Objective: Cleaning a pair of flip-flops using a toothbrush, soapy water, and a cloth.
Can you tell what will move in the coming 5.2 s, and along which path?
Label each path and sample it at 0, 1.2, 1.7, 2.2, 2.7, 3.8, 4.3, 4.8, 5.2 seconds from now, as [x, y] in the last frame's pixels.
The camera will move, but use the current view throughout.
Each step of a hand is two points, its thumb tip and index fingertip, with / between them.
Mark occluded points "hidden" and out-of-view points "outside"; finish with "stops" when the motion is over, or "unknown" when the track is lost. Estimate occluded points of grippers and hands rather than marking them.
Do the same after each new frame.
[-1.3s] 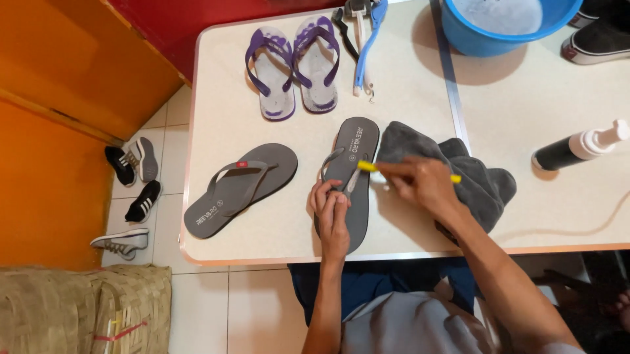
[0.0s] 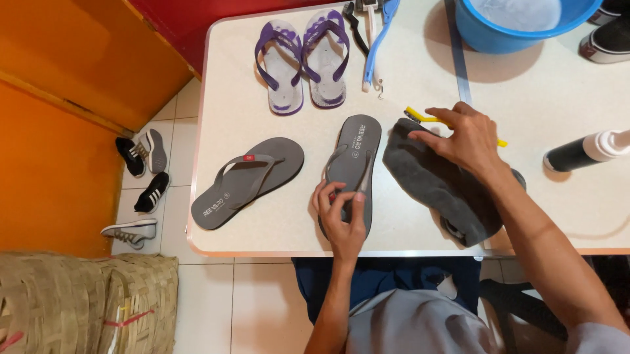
yellow toothbrush: [455, 127] [387, 152] [375, 195] [373, 196] [364, 203] [477, 162] stops
dark gray cloth: [448, 187] [454, 169] [442, 188] [434, 189] [430, 191] [432, 199] stops
black and white pump bottle: [586, 151] [586, 151] [586, 151] [586, 151] [586, 151] [586, 151] [563, 133] [372, 167] [375, 162]
left hand: [360, 194]/[359, 199] [348, 192]/[354, 203] [347, 191]/[353, 202] [341, 192]/[349, 202] [338, 192]/[347, 203] [375, 187]/[339, 156] [374, 188]/[334, 158] [372, 194]/[335, 164] [373, 193]/[337, 165]
right hand: [418, 132]/[428, 112] [385, 148]/[382, 138] [363, 188]/[364, 184] [350, 192]/[346, 182] [354, 194]/[353, 185] [510, 146]/[533, 132] [531, 136]/[593, 93] [377, 182]/[346, 152] [375, 177]/[344, 139]

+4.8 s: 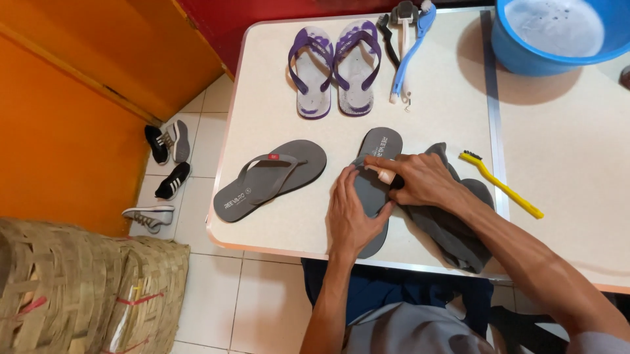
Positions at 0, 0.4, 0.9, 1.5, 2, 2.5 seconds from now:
black and white pump bottle: [394, 179] [397, 174] [402, 176] [393, 183] [596, 151] [620, 184]
left hand: [391, 205]/[358, 172] [392, 205]/[360, 174] [394, 203]/[361, 175] [388, 206]/[360, 174] [386, 201]/[361, 167] [303, 286]/[287, 276]
right hand: [397, 194]/[370, 161] [395, 189]/[369, 149] [386, 184]/[372, 152] [384, 192]/[369, 166] [579, 138]/outside [614, 203]/outside

